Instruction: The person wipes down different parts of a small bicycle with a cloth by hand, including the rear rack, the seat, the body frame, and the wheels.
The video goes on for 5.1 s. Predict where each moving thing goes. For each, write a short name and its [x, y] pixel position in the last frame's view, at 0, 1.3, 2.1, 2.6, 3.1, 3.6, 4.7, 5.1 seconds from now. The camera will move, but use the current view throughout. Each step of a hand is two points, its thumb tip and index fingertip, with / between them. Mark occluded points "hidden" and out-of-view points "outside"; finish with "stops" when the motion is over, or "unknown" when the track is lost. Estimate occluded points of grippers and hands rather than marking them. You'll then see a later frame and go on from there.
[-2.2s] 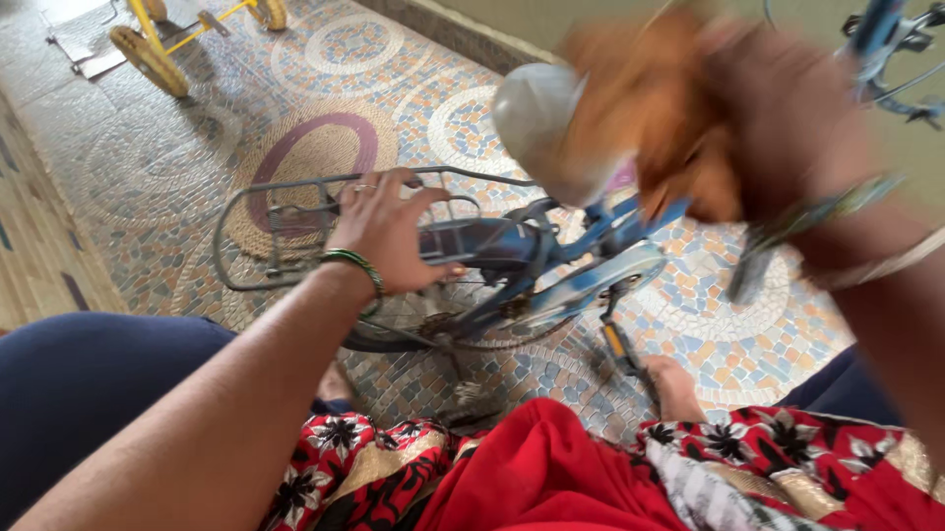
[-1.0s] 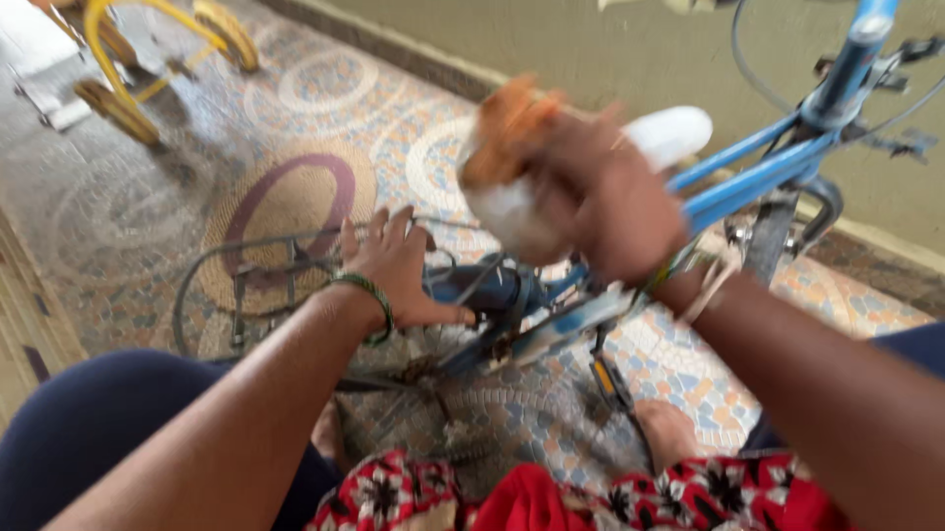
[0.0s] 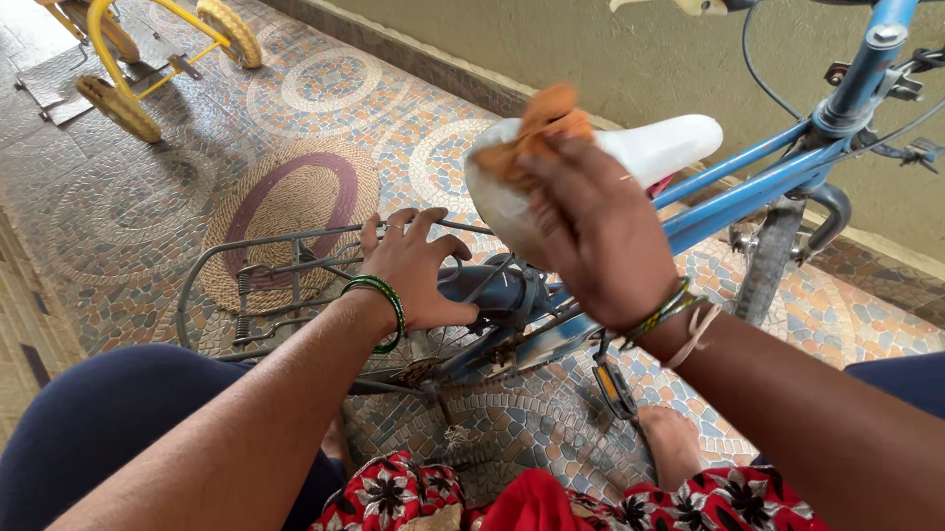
orange cloth: [532, 136] [524, 141] [540, 110] [467, 119] [478, 165] [487, 160] [559, 132] [477, 173]
right hand: [553, 197]/[543, 151] [537, 204]/[530, 157] [555, 109]/[554, 112] [474, 173]/[471, 166] [507, 208]/[503, 184] [514, 188]/[516, 155] [580, 126]/[584, 109] [511, 199]/[505, 153]

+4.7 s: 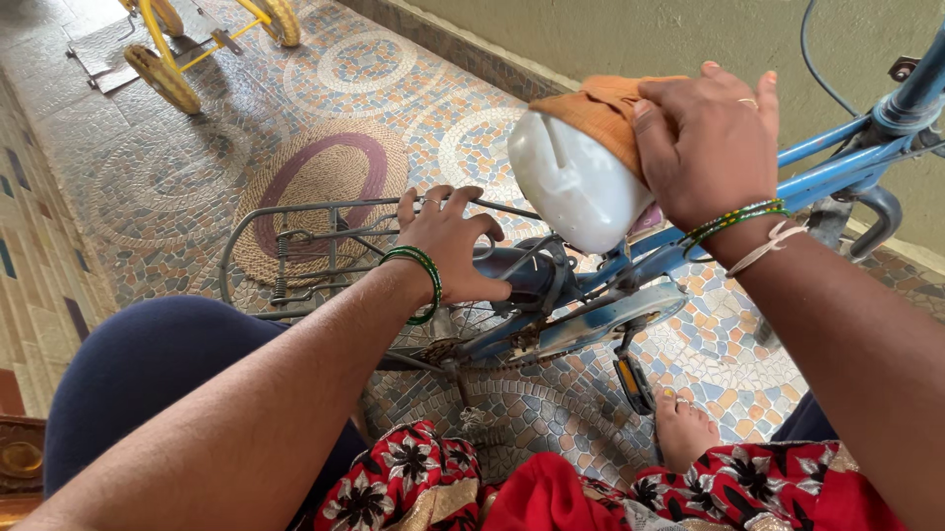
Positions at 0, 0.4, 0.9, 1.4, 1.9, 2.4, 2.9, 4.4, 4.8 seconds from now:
orange cloth: [608, 115] [525, 152] [531, 148] [605, 114] [579, 116] [546, 142] [528, 144] [607, 89] [941, 111]
right hand: [631, 109]/[635, 92] [558, 179]/[554, 133] [561, 178]/[567, 132] [624, 118]/[636, 97] [601, 133]/[608, 98] [583, 152]/[584, 106] [548, 193]/[558, 118] [649, 84]/[637, 81] [835, 47]/[796, 63]

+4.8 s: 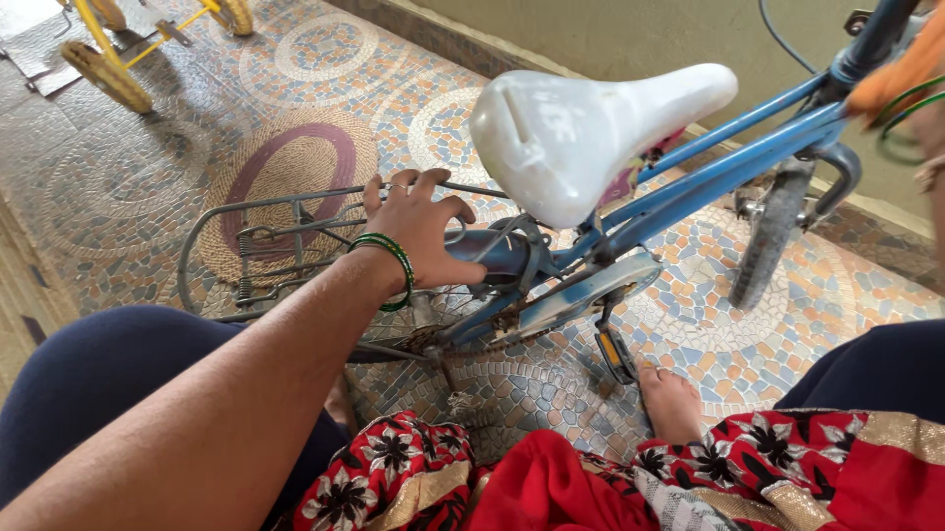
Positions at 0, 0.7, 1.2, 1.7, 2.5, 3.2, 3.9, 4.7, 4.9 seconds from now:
orange cloth: [901, 77] [800, 103] [727, 105] [721, 112] [622, 103] [585, 116] [525, 158] [530, 167] [570, 112]
small blue bicycle: [561, 258] [528, 264] [482, 261] [473, 272] [424, 246] [436, 246] [434, 244] [438, 241] [433, 233]
left hand: [472, 282]/[468, 228] [421, 275]/[432, 248] [387, 235]/[373, 182] [359, 263]/[385, 220] [350, 258]/[325, 182] [443, 161]/[424, 78] [455, 167]/[434, 69] [462, 150]/[436, 74] [445, 113]/[407, 71]
right hand: [797, 16]/[760, 35] [830, 45]/[821, 29] [729, 78]/[746, 53] [733, 65]/[753, 38] [639, 64]/[654, 67] [611, 93]/[602, 74] [544, 171]/[541, 136] [562, 217]/[541, 157] [578, 181]/[576, 106]

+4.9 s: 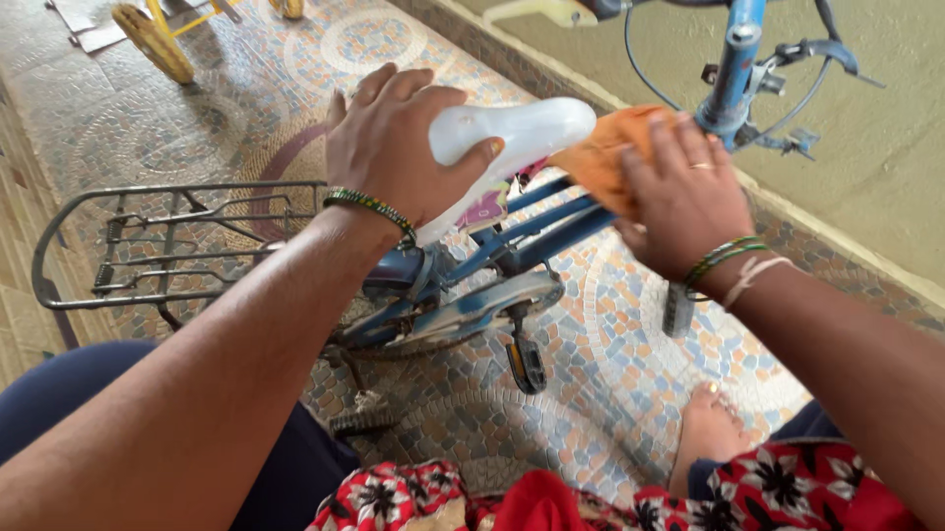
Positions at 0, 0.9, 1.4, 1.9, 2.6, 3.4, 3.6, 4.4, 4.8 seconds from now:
orange cloth: [613, 155] [575, 179] [592, 170] [586, 175] [632, 142] [576, 181] [634, 140] [571, 181] [586, 186]
left hand: [490, 150]/[456, 103] [472, 144]/[439, 98] [470, 146]/[438, 102] [474, 143]/[443, 99] [471, 140]/[441, 94] stops
right hand: [614, 225]/[620, 150] [606, 220]/[570, 177] [637, 200]/[586, 173] [621, 218]/[578, 168] [633, 195]/[614, 135] [605, 228]/[579, 179] [634, 183]/[625, 133] [604, 229]/[561, 187] [597, 182]/[588, 160]

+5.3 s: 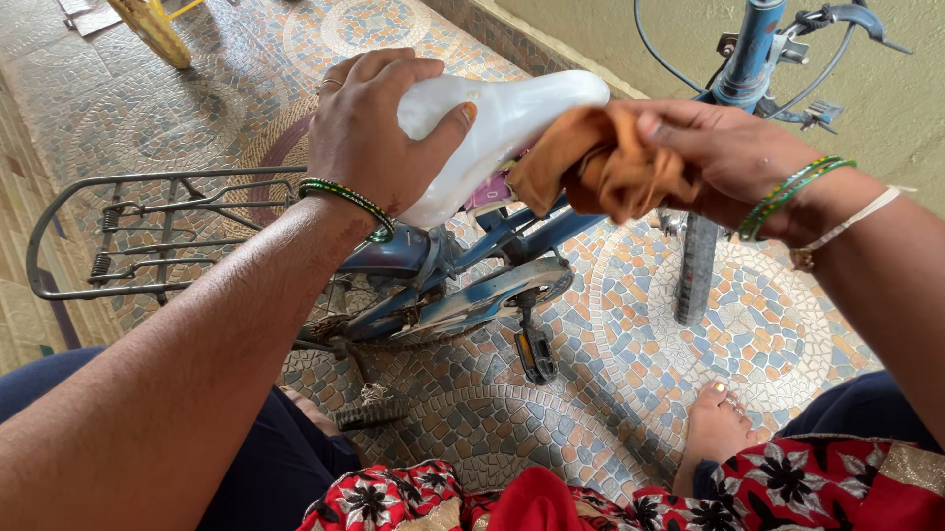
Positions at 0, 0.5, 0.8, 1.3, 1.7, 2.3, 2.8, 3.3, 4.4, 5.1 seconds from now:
orange cloth: [598, 162] [598, 190] [594, 217] [618, 224] [632, 218] [617, 193] [533, 284] [596, 243] [572, 259] [542, 186]
small blue bicycle: [470, 257] [466, 256] [466, 256] [464, 256] [463, 254] [470, 299] stops
left hand: [460, 118]/[432, 74] [460, 119]/[432, 74] [459, 119]/[431, 72] [457, 118]/[429, 72] [460, 118]/[438, 71] [595, 263]/[564, 255] [559, 173]/[564, 169] [577, 172]/[560, 133] [594, 198]/[588, 228] [511, 92]/[553, 109]
right hand: [648, 125]/[615, 126] [636, 186]/[596, 129] [629, 181]/[603, 154] [650, 167]/[638, 155] [653, 166]/[640, 153] [660, 141]/[640, 128] [608, 212]/[569, 170] [623, 141]/[613, 153] [614, 152]/[609, 147] [597, 199]/[576, 219]

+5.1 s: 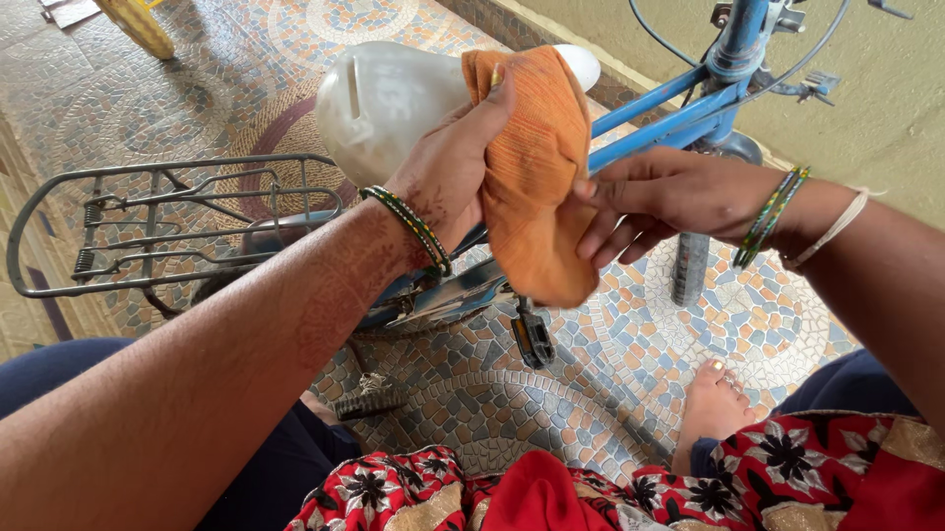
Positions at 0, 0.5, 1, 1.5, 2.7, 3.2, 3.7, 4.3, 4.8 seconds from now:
orange cloth: [534, 170] [538, 180] [533, 164] [567, 133] [632, 164] [668, 181] [632, 180] [598, 144] [596, 194]
left hand: [500, 72]/[544, 90] [493, 64]/[549, 88] [481, 56]/[545, 81] [476, 51]/[504, 47] [539, 161]/[532, 115] [527, 93]/[588, 107] [583, 169]/[611, 95] [553, 128]/[551, 24] [532, 185]/[542, 114]
right hand: [590, 181]/[570, 203] [602, 184]/[618, 121] [600, 150]/[574, 212] [686, 88]/[674, 97] [774, 47]/[758, 48] [798, 20]/[741, 44] [757, 66]/[719, 103] [719, 90]/[712, 69] [702, 179]/[676, 130]

